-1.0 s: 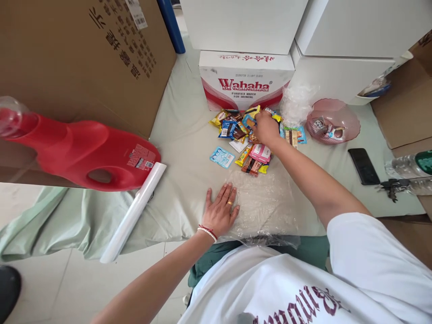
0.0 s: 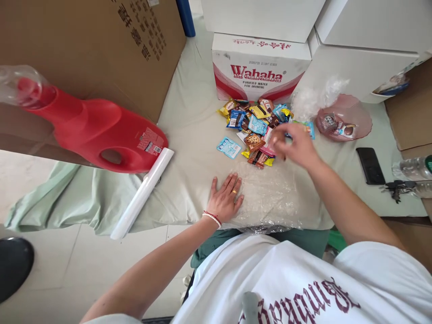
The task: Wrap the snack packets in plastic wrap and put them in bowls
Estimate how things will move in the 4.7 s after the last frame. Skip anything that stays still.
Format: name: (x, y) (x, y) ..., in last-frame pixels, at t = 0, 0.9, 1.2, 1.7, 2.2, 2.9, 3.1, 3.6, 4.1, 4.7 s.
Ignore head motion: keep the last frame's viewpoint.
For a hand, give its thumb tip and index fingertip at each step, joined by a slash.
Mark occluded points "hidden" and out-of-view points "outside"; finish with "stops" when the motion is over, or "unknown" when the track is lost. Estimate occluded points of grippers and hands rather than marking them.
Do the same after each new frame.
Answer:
brown snack packet: (267, 135) (256, 199) (263, 201) (263, 201) (263, 201) (257, 195) (257, 194) (258, 195) (260, 196) (256, 194)
clear plastic wrap sheet: (269, 198) (269, 198) (269, 198) (261, 203) (257, 193) (249, 190) (253, 195) (255, 194) (266, 198) (256, 191)
left hand: (241, 196)/(242, 179) (243, 197)/(239, 177) (233, 197)/(237, 183) (226, 223)/(235, 208) (213, 180)/(211, 174) (247, 204)/(257, 202) (229, 189)/(236, 188) (239, 186)/(233, 185) (265, 208)/(268, 201) (257, 211)/(266, 200)

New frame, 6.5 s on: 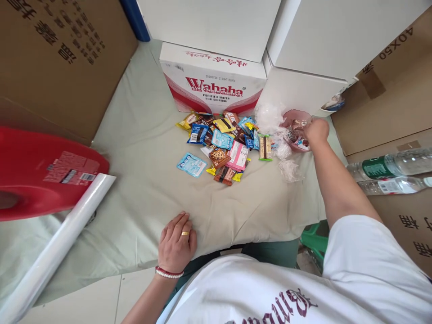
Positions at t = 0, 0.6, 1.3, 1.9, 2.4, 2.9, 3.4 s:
clear plastic wrap sheet: (290, 169) (277, 182) (236, 213) (246, 219) (227, 206) (224, 220) (217, 221)
left hand: (190, 228)/(195, 224) (200, 229)/(201, 225) (218, 227)/(212, 220) (234, 237)/(230, 221) (231, 225)/(233, 225) (198, 214)/(198, 218) (181, 221)/(180, 213)

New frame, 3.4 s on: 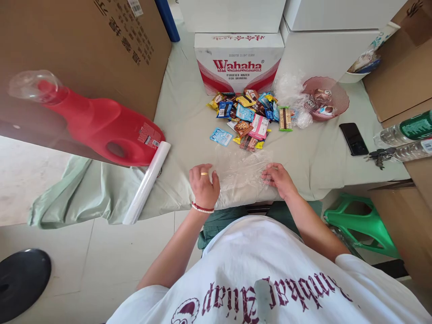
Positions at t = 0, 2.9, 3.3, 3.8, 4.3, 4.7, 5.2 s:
brown snack packet: (250, 95) (257, 74) (242, 168) (243, 172) stops
left hand: (216, 172)/(215, 167) (231, 174)/(225, 156) (230, 174)/(226, 155) (230, 173)/(224, 156) (214, 185)/(227, 179) (222, 197)/(225, 190) (209, 163)/(206, 160)
right hand: (265, 166)/(268, 166) (252, 73)/(256, 70) (242, 174)/(238, 160) (243, 181)/(242, 161) (257, 204)/(254, 181) (266, 190)/(260, 190) (269, 152)/(266, 145)

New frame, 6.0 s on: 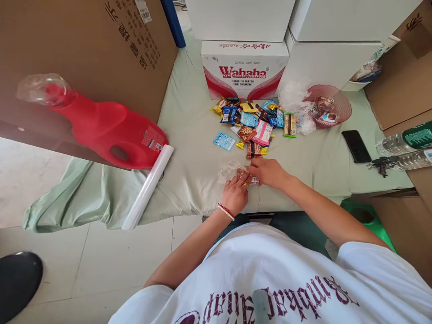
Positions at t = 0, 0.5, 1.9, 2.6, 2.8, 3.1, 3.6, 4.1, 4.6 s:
brown snack packet: (248, 176) (242, 181) (238, 179) (245, 176) (245, 176) (239, 174) (289, 139) (335, 106) (339, 110)
clear plastic wrap sheet: (240, 174) (246, 180) (238, 179) (244, 181) (244, 176) (239, 174) (289, 139) (335, 106) (339, 110)
clear plastic wrap sheet: (306, 124) (306, 124) (306, 124) (306, 124) (306, 124) (306, 124) (306, 124) (306, 124) (301, 138)
left hand: (244, 190)/(252, 177) (208, 177)/(215, 176) (240, 196)/(248, 188) (238, 176)/(244, 174) (236, 178)/(244, 174) (228, 180)/(226, 165) (223, 190)/(221, 184) (222, 190)/(222, 183) (221, 191)/(221, 187)
right hand: (251, 173)/(249, 173) (246, 187)/(236, 185) (234, 174)/(231, 175) (240, 204)/(228, 204) (251, 191)/(248, 174) (243, 184)/(233, 176) unknown

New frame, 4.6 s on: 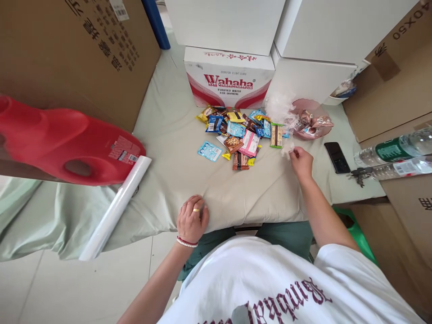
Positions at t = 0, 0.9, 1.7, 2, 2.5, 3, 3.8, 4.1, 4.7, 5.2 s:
clear plastic wrap sheet: (288, 148) (252, 222) (259, 218) (253, 217) (248, 219) (228, 208) (222, 194) (220, 192) (229, 200) (231, 197)
left hand: (205, 207)/(206, 202) (247, 216)/(242, 217) (223, 211)/(229, 208) (222, 205)/(221, 207) (217, 212)/(232, 211) (213, 200)/(215, 199) (204, 186)/(207, 181) (213, 186)/(209, 182) (214, 190)/(214, 196) (210, 185)/(202, 191)
right hand: (289, 151)/(288, 152) (260, 221)/(259, 200) (291, 214)/(286, 212) (285, 201)/(281, 200) (248, 237)/(236, 236) (275, 212)/(270, 202) (301, 191)/(303, 188) (301, 192)/(302, 188) (267, 190)/(266, 182) (249, 186)/(249, 185)

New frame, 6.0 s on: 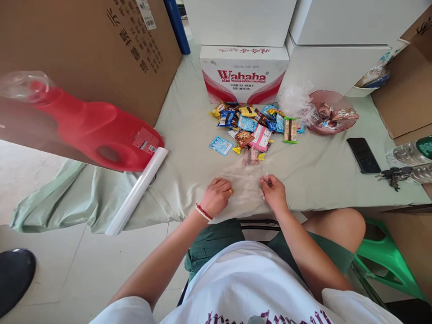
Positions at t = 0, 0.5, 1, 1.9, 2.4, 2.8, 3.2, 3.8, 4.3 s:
clear plastic wrap sheet: (246, 183) (250, 179) (250, 179) (244, 188) (230, 192) (235, 186) (230, 188) (241, 188) (247, 187)
bunch of crumpled plastic wrap: (296, 101) (296, 101) (290, 93) (292, 97) stops
left hand: (227, 195)/(231, 199) (227, 183)/(228, 170) (231, 186)/(230, 170) (224, 192)/(224, 177) (194, 196)/(201, 184) (213, 188)/(209, 191) (205, 184)/(199, 191) (229, 187)/(232, 174) (231, 201)/(227, 178)
right hand: (261, 180)/(261, 181) (292, 141)/(299, 132) (277, 99)/(289, 93) (237, 165)/(230, 160) (254, 184)/(250, 170) (251, 193)/(249, 181) (250, 193)/(248, 183) (255, 194)/(250, 185) (262, 149)/(264, 151)

